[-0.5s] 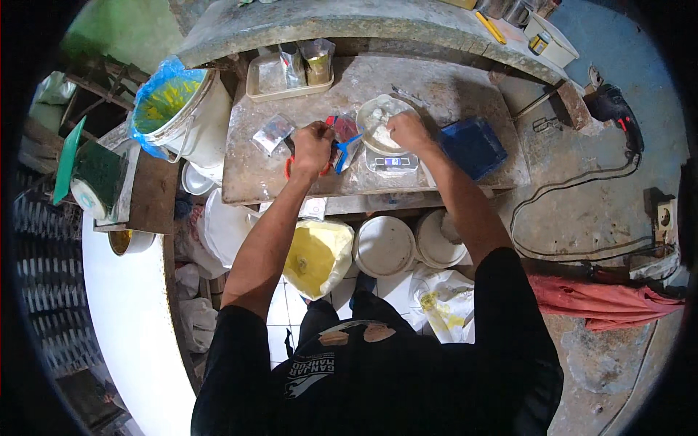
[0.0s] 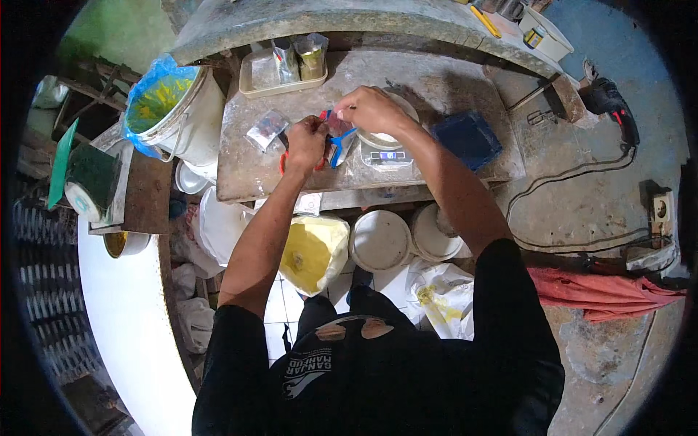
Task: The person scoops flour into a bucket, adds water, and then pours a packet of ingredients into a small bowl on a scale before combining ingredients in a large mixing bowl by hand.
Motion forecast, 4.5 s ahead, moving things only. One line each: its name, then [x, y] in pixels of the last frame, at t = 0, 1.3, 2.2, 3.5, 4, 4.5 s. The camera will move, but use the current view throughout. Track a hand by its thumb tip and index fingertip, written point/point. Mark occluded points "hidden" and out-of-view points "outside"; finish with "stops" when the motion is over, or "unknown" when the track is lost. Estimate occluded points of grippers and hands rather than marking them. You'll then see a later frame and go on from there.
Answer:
clear plastic packet with blue trim: [338, 140] [280, 63] hidden hidden hidden hidden
white bucket lid: [435, 233] [435, 233] [435, 233] [400, 240] [394, 238] [394, 238]
flour-dusted metal bowl: [445, 221] [445, 221] [445, 221] [411, 228] [400, 223] [400, 223]
flour scoop: hidden hidden hidden [433, 232] [433, 232] [418, 238]
left hand: [329, 125]/[331, 127] [231, 279]/[233, 274] [321, 156]/[296, 138] [312, 156]/[294, 138] [299, 160]/[283, 135] [315, 148]/[300, 126]
right hand: [349, 114]/[347, 110] [270, 57]/[275, 55] [428, 268]/[432, 268] [398, 268]/[402, 270] [428, 239]/[430, 240] [417, 244]/[427, 247]

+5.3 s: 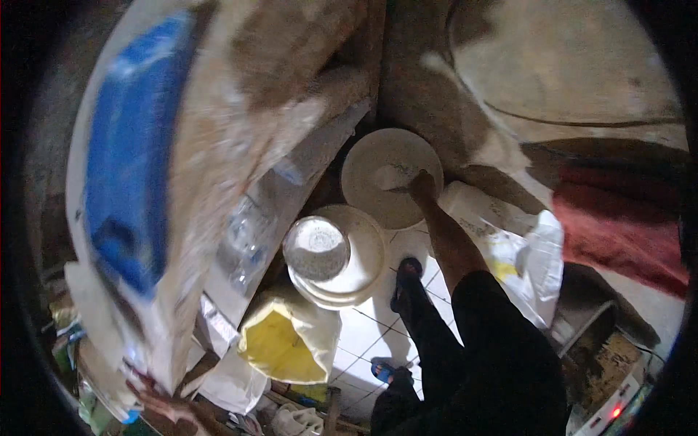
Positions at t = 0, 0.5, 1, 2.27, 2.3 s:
flour scoop: [393, 178] [457, 142] [137, 198] [80, 231] [76, 228]
left hand: [142, 390]/[127, 376] [147, 363]/[133, 358] [239, 410]/[218, 408] [313, 414]/[312, 412] [315, 412]/[314, 411]
right hand: [416, 178]/[421, 176] [461, 169]/[466, 155] [175, 160]/[222, 166] [58, 194]/[68, 180] [57, 192]/[66, 177]

